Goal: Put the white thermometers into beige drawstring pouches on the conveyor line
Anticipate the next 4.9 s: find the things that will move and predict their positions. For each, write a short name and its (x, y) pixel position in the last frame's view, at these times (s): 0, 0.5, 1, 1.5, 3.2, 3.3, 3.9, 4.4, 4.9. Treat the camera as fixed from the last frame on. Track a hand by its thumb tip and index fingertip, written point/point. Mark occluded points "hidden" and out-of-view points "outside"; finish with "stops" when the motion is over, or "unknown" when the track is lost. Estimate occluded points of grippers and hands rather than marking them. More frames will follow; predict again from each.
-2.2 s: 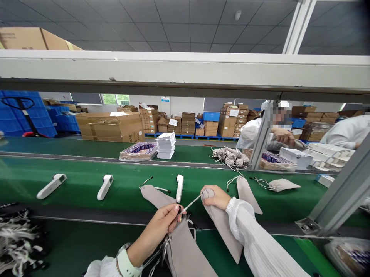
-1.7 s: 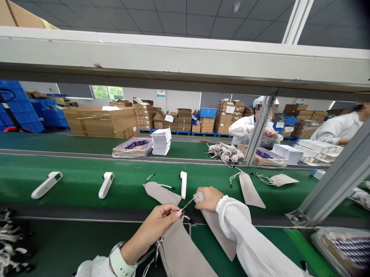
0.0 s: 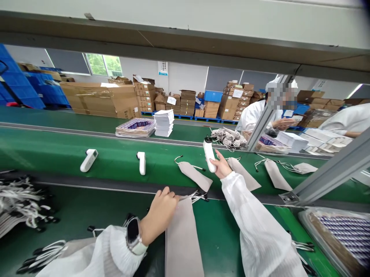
white thermometer: (209, 155) (181, 181) hidden hidden hidden hidden hidden hidden hidden
white thermometer: (142, 162) (142, 162) (142, 162) (142, 162) hidden (167, 183) hidden hidden hidden
white thermometer: (88, 160) (88, 160) (88, 160) (88, 160) (88, 160) (88, 160) (88, 160) (88, 160) (175, 169)
beige drawstring pouch: (184, 239) (170, 239) (193, 233) (202, 175) hidden hidden (237, 179) stops
beige drawstring pouch: hidden hidden hidden (200, 245) (183, 205) (176, 213) (194, 219) (196, 180) (239, 179)
beige drawstring pouch: hidden hidden hidden hidden hidden hidden hidden (174, 246) (186, 233)
left hand: (176, 204)/(177, 207) (187, 197)/(184, 195) (182, 194)/(176, 214) (194, 211)/(198, 205) (192, 204)/(185, 201) (188, 196)/(183, 196) (181, 199)/(180, 212) (188, 203)/(191, 199) (181, 213)/(192, 206)
right hand: (209, 160)/(215, 149) (188, 171)/(188, 162) (207, 156)/(206, 162) (203, 158)/(214, 153) unknown

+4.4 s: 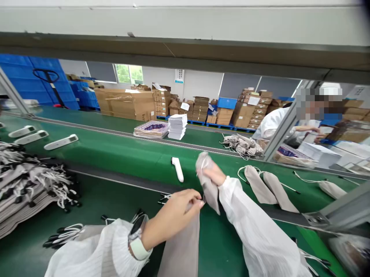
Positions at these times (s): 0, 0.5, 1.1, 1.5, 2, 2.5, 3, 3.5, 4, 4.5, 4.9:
white thermometer: (177, 169) (186, 169) (200, 157) (191, 169) hidden hidden hidden hidden hidden hidden hidden
beige drawstring pouch: (208, 181) (255, 185) (255, 185) (255, 185) (255, 185) (255, 185) (255, 185) (255, 185) hidden hidden hidden
beige drawstring pouch: (182, 246) (193, 237) (194, 237) (187, 223) (179, 214) (175, 221) (226, 179) (229, 173) (231, 174) (235, 173) (243, 179)
stack of beige pouches: outside outside outside outside outside outside outside outside (172, 274) (169, 256) (169, 256)
left hand: (198, 204)/(201, 202) (189, 215)/(201, 209) (194, 207)/(190, 214) (188, 182)/(186, 187) (181, 174)/(179, 178) (173, 176)/(179, 197) (49, 165)/(41, 147) outside (157, 275)/outside (15, 206)/(2, 196) (17, 211)/(4, 197)
right hand: (198, 172)/(201, 166) (192, 180)/(192, 171) (196, 163)/(202, 151) (194, 161)/(190, 163) (195, 162)/(190, 176) (182, 204)/(170, 190) (221, 167)/(228, 165) (224, 171)/(230, 170) (225, 169)/(233, 170) (230, 171)/(237, 173) (231, 171)/(236, 174)

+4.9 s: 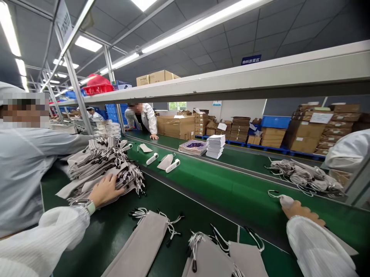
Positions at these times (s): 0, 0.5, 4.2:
beige drawstring pouch: (306, 219) (306, 220) outside
stack of beige pouches: (101, 187) (100, 188) (234, 274)
left hand: (121, 187)/(118, 178) (115, 188)/(115, 183) (281, 241)/(286, 240)
right hand: (283, 203)/(293, 209) (284, 204)/(292, 209) (242, 180)/(242, 179)

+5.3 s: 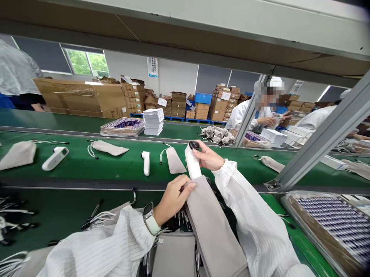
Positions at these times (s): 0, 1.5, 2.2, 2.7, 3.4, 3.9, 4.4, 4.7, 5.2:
white thermometer: (146, 162) (146, 162) (185, 147) (182, 142) hidden hidden hidden hidden hidden
white thermometer: (55, 158) (55, 158) (55, 158) (55, 158) (55, 158) (55, 158) (55, 158) (55, 158) (151, 164)
beige drawstring pouch: (213, 227) (218, 159) (285, 176) stops
beige drawstring pouch: hidden (207, 218) (202, 215) (184, 209) (168, 205) (207, 195) (203, 166) (207, 165) (210, 168)
beige drawstring pouch: hidden hidden hidden (211, 226) (211, 226) (211, 226) (211, 226) (211, 229) (200, 233)
left hand: (193, 183)/(189, 192) (194, 194)/(194, 189) (191, 200)/(185, 201) (186, 176)/(180, 180) (174, 164)/(172, 168) (188, 188)/(181, 210) (192, 197)/(199, 198) (195, 203)/(195, 191) (193, 199)/(193, 193)
right hand: (191, 150)/(188, 147) (214, 159)/(223, 149) (189, 155)/(191, 147) (187, 155)/(195, 131) (176, 160)/(172, 172) (202, 145)/(197, 150) (202, 148)/(198, 148) (207, 162)/(212, 154) (150, 172)/(150, 163)

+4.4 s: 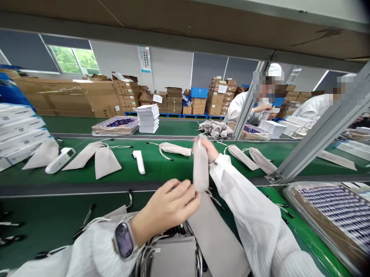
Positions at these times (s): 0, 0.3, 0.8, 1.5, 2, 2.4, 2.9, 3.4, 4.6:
white thermometer: (139, 162) (139, 162) (144, 165) (181, 173) (190, 170) (195, 166) hidden hidden hidden
beige drawstring pouch: (201, 165) (205, 162) (208, 168) (208, 168) (208, 168) (208, 168) (208, 168) (208, 168) hidden
beige drawstring pouch: (217, 239) (213, 232) (201, 236) (211, 238) (214, 241) (208, 233) (184, 220) (183, 210) (250, 162)
beige drawstring pouch: hidden hidden hidden hidden hidden (219, 245) (219, 245) (219, 245) (191, 219)
left hand: (191, 199)/(198, 199) (195, 204)/(195, 190) (192, 199)/(193, 193) (189, 199)/(186, 197) (191, 197)/(186, 203) (191, 181)/(185, 190) (179, 173)/(174, 180) (174, 165)/(183, 157) (190, 198)/(191, 200)
right hand: (199, 144)/(195, 145) (206, 159)/(211, 151) (146, 173)/(147, 163) (193, 158)/(194, 142) (191, 157)/(192, 142) (192, 151)/(194, 144) (193, 150)/(192, 160) (178, 187)/(171, 175) unknown

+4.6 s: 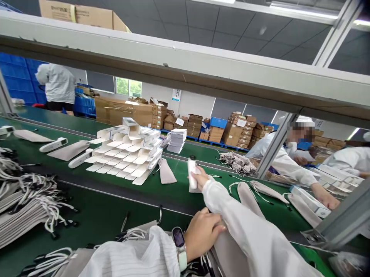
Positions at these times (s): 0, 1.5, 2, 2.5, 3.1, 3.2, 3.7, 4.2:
beige drawstring pouch: (230, 254) (244, 244) (223, 205) (247, 195) stops
stack of beige pouches: outside outside outside outside (203, 262) (201, 276) stops
left hand: (224, 230)/(224, 232) (228, 212)/(219, 231) (212, 184)/(213, 190) unknown

